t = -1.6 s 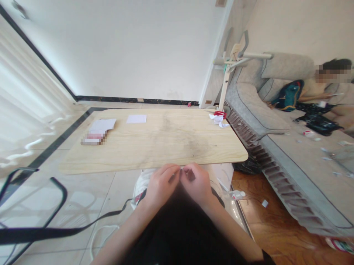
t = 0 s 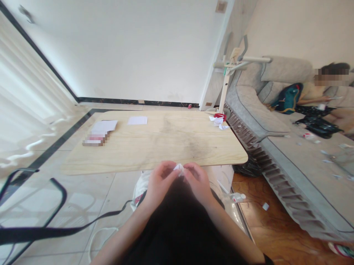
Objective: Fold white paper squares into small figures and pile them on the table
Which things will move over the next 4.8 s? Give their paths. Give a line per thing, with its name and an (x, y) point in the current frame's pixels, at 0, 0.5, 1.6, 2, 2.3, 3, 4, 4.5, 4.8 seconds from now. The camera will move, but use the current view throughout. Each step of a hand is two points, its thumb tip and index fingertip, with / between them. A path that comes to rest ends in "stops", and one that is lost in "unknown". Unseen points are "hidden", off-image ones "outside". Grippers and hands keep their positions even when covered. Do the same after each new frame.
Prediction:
left hand: (179, 169)/(177, 168) (182, 172)/(181, 170) (178, 173)/(179, 170) (179, 175)/(181, 172) (178, 176)/(181, 175) (179, 176)/(180, 170) (180, 173)/(180, 167) (179, 170)/(180, 171) (179, 170)/(181, 172)
right hand: (183, 169)/(182, 170) (184, 169)/(182, 171) (182, 174)/(182, 167) (184, 173)/(182, 173) (183, 176)/(181, 175) (184, 173)/(183, 173) (183, 177)/(183, 173) (181, 174)/(182, 173) (183, 173)/(182, 179)

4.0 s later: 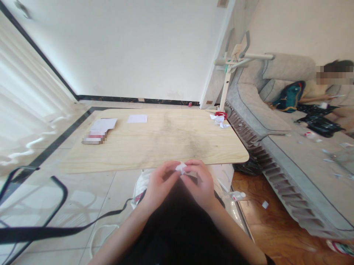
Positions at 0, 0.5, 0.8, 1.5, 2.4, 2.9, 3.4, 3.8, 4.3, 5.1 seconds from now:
small folded white paper: (181, 169) (181, 170) (181, 171) (182, 169) (181, 168) (180, 170) (182, 172) (182, 173) (181, 178) (180, 172)
left hand: (180, 172)/(181, 165) (180, 169)/(180, 170) (180, 169)/(181, 171) (180, 174)/(181, 173) (179, 172)/(180, 169) (181, 173)/(183, 170) (184, 175)/(185, 169) (184, 176)/(186, 171) (178, 173)/(181, 177) (175, 170)/(177, 175)
right hand: (183, 176)/(184, 172) (181, 172)/(182, 172) (183, 172)/(183, 177) (185, 171)/(184, 173) (185, 171)/(182, 173) (186, 170)/(185, 170) (186, 171)/(185, 167) (185, 171)/(185, 168) (183, 174)/(184, 172) (176, 177)/(178, 179)

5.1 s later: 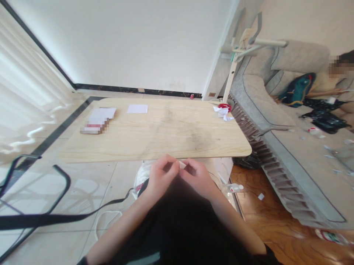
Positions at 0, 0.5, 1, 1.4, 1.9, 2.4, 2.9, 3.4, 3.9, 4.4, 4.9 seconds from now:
left hand: (176, 163)/(179, 168) (179, 161)/(178, 169) (179, 158)/(177, 164) (181, 161)/(182, 168) (182, 161)/(182, 168) (183, 162)/(182, 167) (184, 165)/(186, 167) (185, 166)/(184, 168) (186, 165)/(184, 176) (185, 167)/(184, 179) (188, 171)/(185, 181)
right hand: (178, 169)/(180, 171) (178, 170)/(183, 176) (183, 167)/(182, 163) (185, 169)/(181, 168) (186, 167)/(185, 169) (186, 167)/(184, 167) (189, 166)/(184, 169) (188, 168)/(185, 171) (190, 168)/(188, 174) (187, 166)/(189, 174) (187, 168)/(191, 179)

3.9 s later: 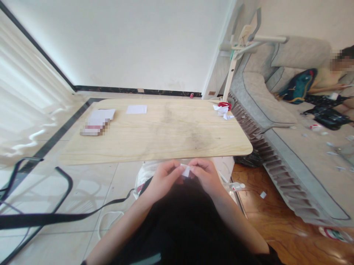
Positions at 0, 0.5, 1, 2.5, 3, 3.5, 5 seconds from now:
left hand: (186, 165)/(185, 176) (185, 167)/(184, 178) (188, 171)/(185, 181) (183, 162)/(183, 179) (184, 165)/(181, 182) (185, 172)/(178, 186) unknown
right hand: (190, 168)/(188, 173) (187, 165)/(189, 173) (187, 167)/(192, 179) (186, 170)/(188, 183) (186, 165)/(190, 178) (183, 169)/(184, 174) (184, 165)/(183, 161)

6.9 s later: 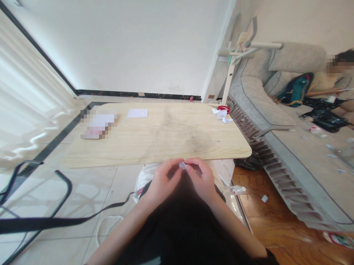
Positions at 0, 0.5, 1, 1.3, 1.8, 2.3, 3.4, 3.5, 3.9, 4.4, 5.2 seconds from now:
small folded white paper: (183, 166) (183, 165) (182, 165) (182, 166) (183, 165) (183, 172) (183, 167) (184, 169) (184, 172) (185, 174) (184, 177)
left hand: (181, 169)/(183, 161) (179, 168)/(180, 158) (182, 166)/(183, 174) (182, 167)/(180, 177) (182, 168)/(180, 178) (185, 174)/(177, 192) (179, 164)/(181, 177) (181, 167)/(182, 176) (185, 169)/(183, 180) (184, 170)/(180, 180) (185, 175)/(181, 183)
right hand: (187, 166)/(185, 164) (186, 168)/(185, 159) (186, 167)/(185, 163) (184, 167)/(183, 168) (186, 167)/(186, 173) (185, 169)/(187, 181) (187, 170)/(185, 168) (188, 172)/(184, 169) (186, 169)/(185, 174) (187, 169)/(186, 173) (186, 174)/(187, 175)

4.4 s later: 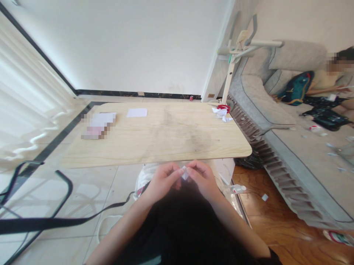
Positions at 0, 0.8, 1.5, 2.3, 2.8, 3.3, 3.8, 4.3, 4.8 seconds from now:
left hand: (184, 169)/(180, 180) (185, 174)/(181, 183) (185, 177)/(181, 187) (183, 174)/(188, 168) (181, 171)/(184, 169) (181, 172)/(184, 171) (181, 171)/(184, 172) (180, 169)/(182, 171) (178, 167)/(180, 169)

